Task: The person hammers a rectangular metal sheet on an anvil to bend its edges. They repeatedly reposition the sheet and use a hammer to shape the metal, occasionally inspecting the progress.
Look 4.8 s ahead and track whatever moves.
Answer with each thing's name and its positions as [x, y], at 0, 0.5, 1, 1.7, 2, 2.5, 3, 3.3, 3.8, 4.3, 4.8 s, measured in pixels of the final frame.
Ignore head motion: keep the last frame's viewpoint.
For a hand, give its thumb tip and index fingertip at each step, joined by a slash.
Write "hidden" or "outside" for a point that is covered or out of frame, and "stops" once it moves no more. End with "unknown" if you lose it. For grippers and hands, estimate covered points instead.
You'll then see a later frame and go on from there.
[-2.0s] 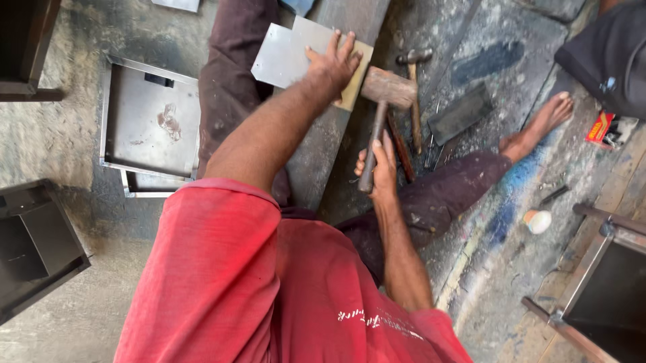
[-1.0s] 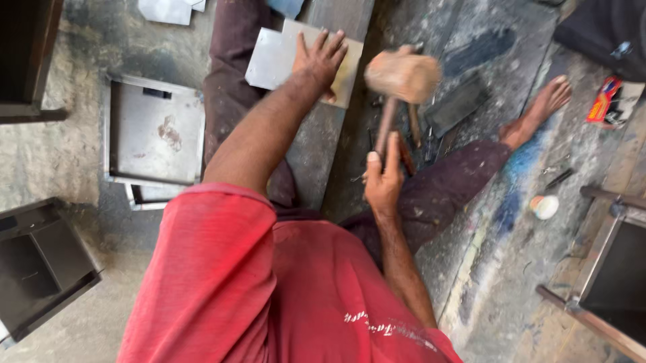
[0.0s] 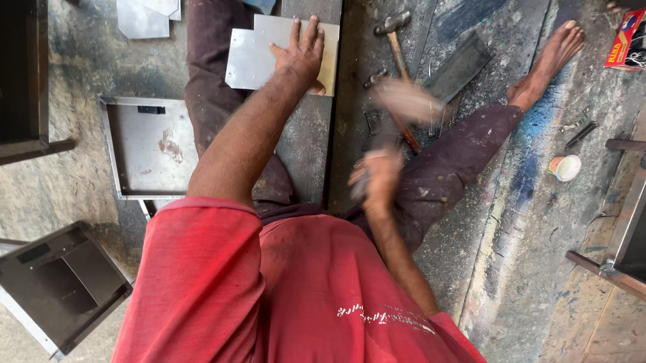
notched metal sheet: [281, 55] [277, 56] [269, 58] [275, 57] [297, 61] [280, 68] [291, 72] [284, 70] [282, 74] [279, 76] [259, 61]
wooden mallet: [398, 119] [358, 108] [367, 103] [358, 151] [360, 153] [362, 149] [387, 125] [397, 105] [387, 81] [314, 76] [373, 107]
left hand: [322, 98]/[321, 30] [317, 99]/[316, 30] [306, 102]/[306, 31] [277, 70]/[280, 12] [273, 53]/[282, 48] [270, 109]/[300, 91] [256, 53]/[226, 33] [246, 50]/[242, 39] [245, 62]/[229, 63] [250, 60]/[229, 61] [224, 46]/[214, 42]
right hand: [370, 155]/[379, 137] [366, 144]/[376, 131] [365, 141]/[375, 125] [350, 193]/[360, 170] [350, 187]/[362, 168] [354, 185]/[366, 166] [373, 177]/[393, 150] [380, 157]/[402, 135] [367, 150]/[392, 119] [315, 134]/[327, 104] [352, 159]/[373, 137]

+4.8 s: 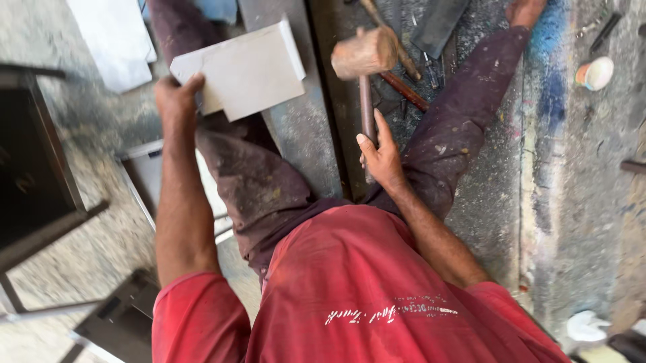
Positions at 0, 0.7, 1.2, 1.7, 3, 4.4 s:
notched metal sheet: [240, 73] [226, 79] [224, 84] [226, 78] [242, 72] [221, 76]
wooden mallet: [364, 81] [421, 41] [414, 49] stops
red-handled ball-peen hammer: [402, 89] [402, 89] [402, 89] [402, 89] [402, 89] [382, 66]
flat steel bar: [450, 55] [450, 55] [450, 55] [450, 55] [330, 70] [292, 61]
wide-bladed steel chisel: [374, 102] [374, 102] [374, 102] [370, 90] hidden [356, 137]
left hand: [202, 71]/[192, 70] [184, 84]/[165, 71] [180, 87]/[149, 78] [243, 121]/[233, 110] [258, 105]/[258, 107] [365, 141]/[371, 140]
right hand: [359, 139]/[374, 110] [411, 81]/[414, 64] [379, 79]/[385, 61] [365, 89]/[374, 87] [332, 90]/[344, 78] [376, 74]/[383, 69]

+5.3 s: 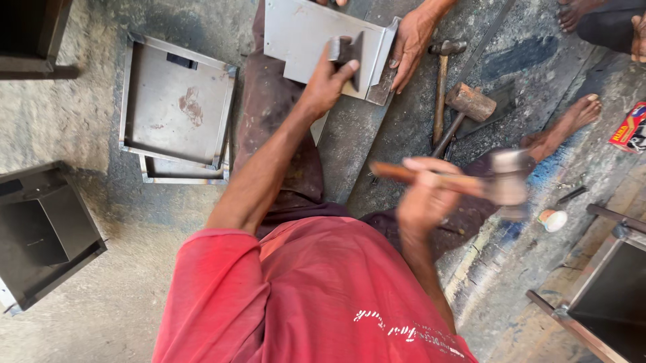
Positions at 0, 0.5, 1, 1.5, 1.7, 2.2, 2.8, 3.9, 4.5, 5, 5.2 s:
red-handled ball-peen hammer: [459, 184] [483, 131] [405, 45] [424, 47] [449, 35] [424, 84] [446, 73] [430, 85] [391, 85] [633, 67] [434, 89]
wide-bladed steel chisel: [349, 52] [359, 41] [366, 36] [375, 34] [374, 35] [372, 36] [375, 33] [377, 38] [362, 68] stops
left hand: [357, 64]/[350, 41] [376, 54]/[369, 29] [382, 51]/[379, 25] [383, 52]/[380, 24] [384, 53]/[382, 21] [382, 47]/[377, 7] [386, 47]/[384, 19] [390, 55]/[388, 17] [381, 80]/[378, 47] [373, 79]/[365, 50] [375, 82]/[371, 56]
right hand: [425, 172]/[429, 167] [460, 171]/[473, 160] [430, 101]/[431, 59] [443, 101]/[448, 59] [463, 108]/[479, 64] [428, 139]/[446, 105] [435, 129]/[452, 109] [433, 109]/[445, 71] [415, 141]/[414, 101] [556, 181]/[637, 135] [431, 150]/[443, 124]

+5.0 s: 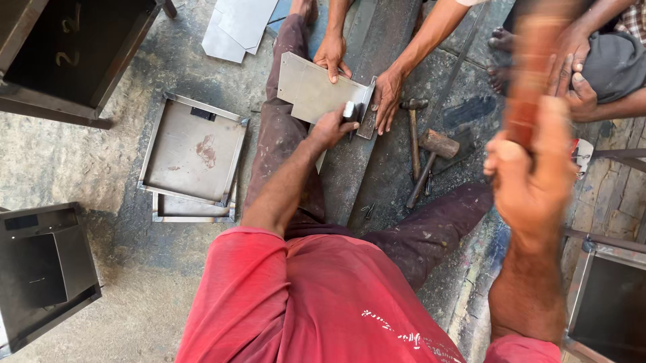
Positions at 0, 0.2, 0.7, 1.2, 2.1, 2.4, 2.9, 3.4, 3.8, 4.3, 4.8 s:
notched metal sheet: [318, 91] [318, 91] [318, 91] [318, 91] [318, 91] [318, 91] [318, 91] [321, 94] [330, 85] [370, 104] [357, 102]
red-handled ball-peen hammer: [530, 76] [411, 110] [414, 91] [402, 105] [429, 77] [405, 143] [405, 219] [384, 201] [383, 203] [403, 182] [394, 116]
wide-bladed steel chisel: [351, 112] [353, 111] [359, 101] [362, 95] [367, 91] [358, 94] [337, 184] stops
left hand: [361, 122]/[353, 102] [363, 125]/[357, 107] [369, 113]/[362, 95] [372, 107]/[366, 87] [376, 105]/[369, 88] [366, 105]/[358, 91] [334, 185]/[325, 174] [319, 113]/[318, 111] [326, 106]/[324, 100] [350, 124]/[348, 113] [346, 127]/[343, 104]
right hand: [504, 147]/[542, 108] [416, 151]/[422, 126] [424, 135]/[429, 112] [408, 136]/[410, 122] [430, 128]/[451, 97] [410, 182]/[420, 156] [403, 240]/[410, 222] [383, 230]/[387, 218] [379, 228]/[380, 217] [395, 215]/[406, 200] [395, 155]/[406, 132]

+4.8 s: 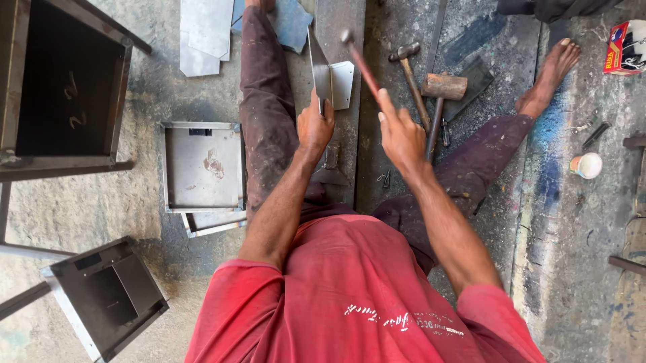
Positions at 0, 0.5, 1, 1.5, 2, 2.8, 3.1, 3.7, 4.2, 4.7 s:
notched metal sheet: [325, 73] [330, 70] [324, 73] [340, 67] [329, 76] [336, 68] [328, 68] [326, 67] [341, 64] [331, 120]
red-handled ball-peen hammer: [367, 75] [362, 82] [377, 108] [372, 122] [349, 130] [350, 116] [354, 83] [345, 75] [358, 90] [407, 172]
left hand: [328, 102]/[318, 79] [337, 101]/[323, 73] [327, 99]/[320, 93] [341, 102]/[329, 72] [331, 98]/[318, 71] [334, 101]/[323, 72] [328, 102]/[320, 75] [328, 100]/[318, 71] [335, 101]/[331, 70] [298, 131]/[331, 123]
right hand: [382, 115]/[385, 87] [374, 119]/[377, 92] [386, 144]/[393, 120] [381, 158]/[387, 136] [362, 167]/[363, 146] [360, 153]/[363, 131] [361, 124]/[367, 101] [354, 116]/[357, 92] [362, 119]/[370, 96] [407, 180]/[412, 169]

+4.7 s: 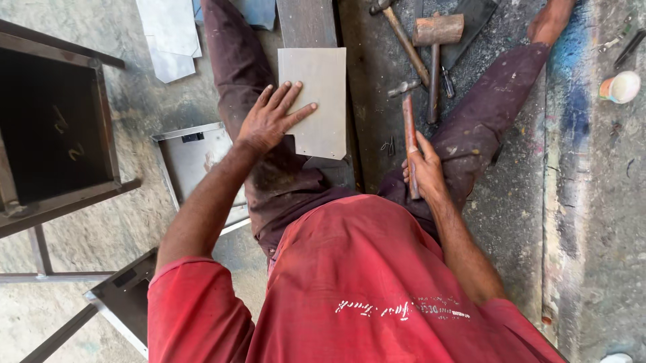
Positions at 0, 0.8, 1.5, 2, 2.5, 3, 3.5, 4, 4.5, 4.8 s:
notched metal sheet: [315, 101] [311, 104] [286, 62] [271, 60] [282, 55] [299, 45] [303, 47] [316, 34] [319, 48] [320, 51]
red-handled ball-peen hammer: [410, 136] [402, 139] [396, 139] [397, 133] [368, 62] [370, 64] [393, 105] [400, 109] stops
left hand: [284, 118]/[317, 102] [281, 121]/[311, 107] [266, 78]/[282, 73] [272, 82]/[273, 76] [282, 74]/[279, 65] [300, 70]/[291, 57] [323, 75]/[318, 75] [325, 62]/[314, 44] [324, 63]/[319, 49] [324, 64]/[315, 45]
right hand: [411, 146]/[415, 131] [403, 152]/[409, 136] [393, 147]/[400, 134] [392, 149]/[401, 127] [386, 103]/[388, 75] [387, 106]/[393, 79] [387, 114]/[397, 98] [421, 101]/[436, 94] [422, 81]/[421, 82] [436, 70]/[427, 73]

